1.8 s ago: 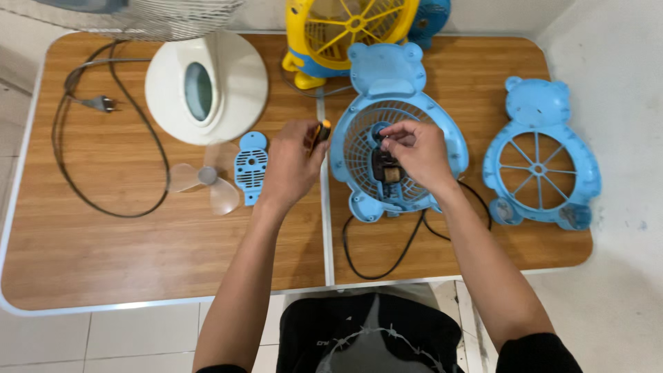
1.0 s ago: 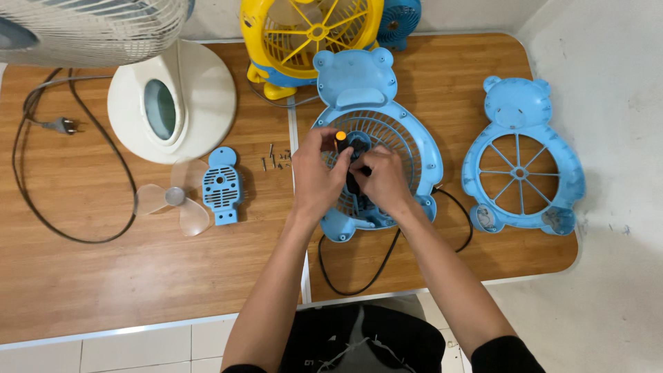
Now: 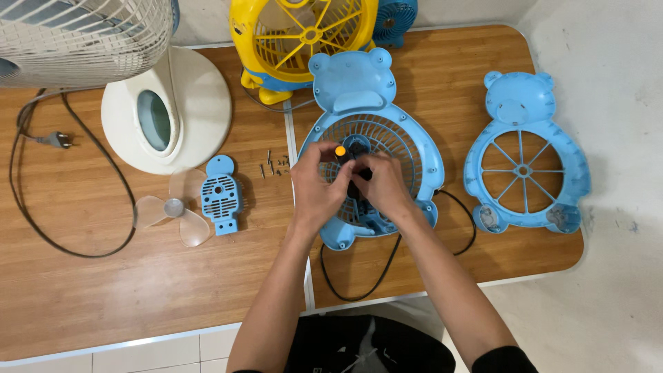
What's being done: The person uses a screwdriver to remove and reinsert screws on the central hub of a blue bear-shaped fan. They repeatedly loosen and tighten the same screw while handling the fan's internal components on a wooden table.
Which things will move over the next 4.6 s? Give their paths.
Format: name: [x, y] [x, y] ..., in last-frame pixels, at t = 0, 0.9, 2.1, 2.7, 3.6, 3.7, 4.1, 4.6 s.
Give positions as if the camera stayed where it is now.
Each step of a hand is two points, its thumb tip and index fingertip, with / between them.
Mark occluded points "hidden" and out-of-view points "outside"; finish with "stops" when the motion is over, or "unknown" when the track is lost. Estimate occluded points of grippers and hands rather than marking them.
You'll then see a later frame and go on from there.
black and orange screwdriver: [342, 156] [344, 157] [356, 152] stops
left hand: [351, 162]/[338, 145] [353, 163]/[341, 147] [354, 163]/[358, 140] [366, 161]/[361, 144] [369, 159]/[355, 145] [369, 159]/[354, 147] [357, 160]/[363, 142] [369, 160]/[356, 147]
right hand: [351, 174]/[354, 166] [352, 175]/[355, 167] [356, 166]/[353, 156] [352, 170]/[350, 153] [353, 170]/[353, 153] [353, 170]/[352, 156] [355, 171]/[347, 156] [353, 171]/[354, 157]

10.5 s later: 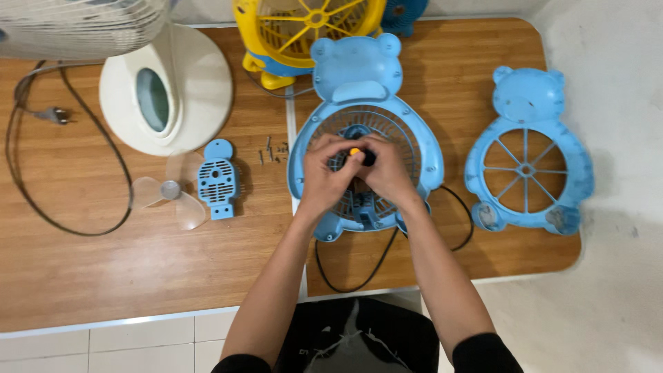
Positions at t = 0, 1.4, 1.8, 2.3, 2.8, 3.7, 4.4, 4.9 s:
black and orange screwdriver: [355, 153] [359, 152] [358, 150] [354, 149] [332, 134] [268, 130] [248, 116] [312, 113]
left hand: [360, 156]/[357, 144] [363, 155]/[363, 144] [362, 153]/[362, 142] [358, 151]/[360, 140] [342, 140]/[338, 123] [275, 137]/[263, 130] [264, 119]/[262, 115] [337, 121]/[337, 116]
right hand: [348, 161]/[348, 149] [352, 160]/[350, 151] [352, 161]/[348, 151] [353, 159]/[348, 148] [342, 160]/[344, 140] [275, 128]/[279, 118] [275, 127]/[271, 114] [342, 130]/[338, 115]

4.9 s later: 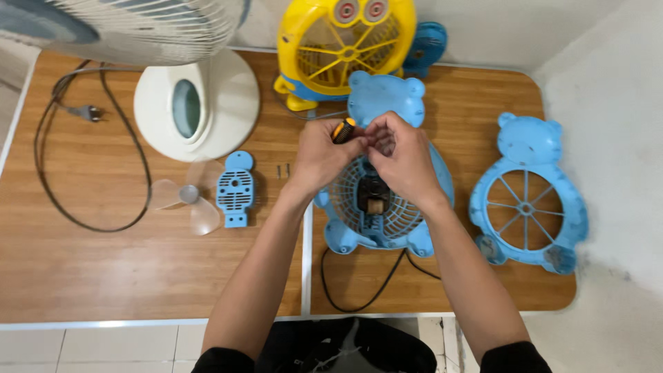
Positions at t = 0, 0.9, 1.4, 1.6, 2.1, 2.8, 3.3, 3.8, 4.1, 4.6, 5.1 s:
black and orange screwdriver: [344, 131] [396, 156] [390, 158] [391, 158] [392, 160] [398, 165] [400, 166] [407, 165] [409, 170] [417, 167] [421, 169]
blue bear-shaped fan housing with motor: [383, 172] [389, 165] [389, 164] [388, 164] [387, 163] [389, 163] [389, 164] [389, 164] [391, 163] stops
left hand: [367, 140]/[366, 135] [399, 167]/[400, 148] [394, 168]/[396, 148] [394, 169]/[395, 150] [397, 171]/[395, 152] [403, 175]/[404, 156] [405, 175]/[406, 158] [406, 176]/[417, 154] [407, 174]/[423, 157] [408, 176]/[417, 152] [411, 178]/[409, 164]
right hand: [369, 148]/[368, 135] [399, 177]/[400, 173] [401, 179]/[400, 175] [400, 181]/[399, 177] [396, 182]/[397, 178] [399, 183]/[399, 179] [400, 184]/[398, 178] [399, 183]/[400, 177] [400, 182]/[403, 173] [425, 170]/[418, 156] [412, 171]/[423, 164]

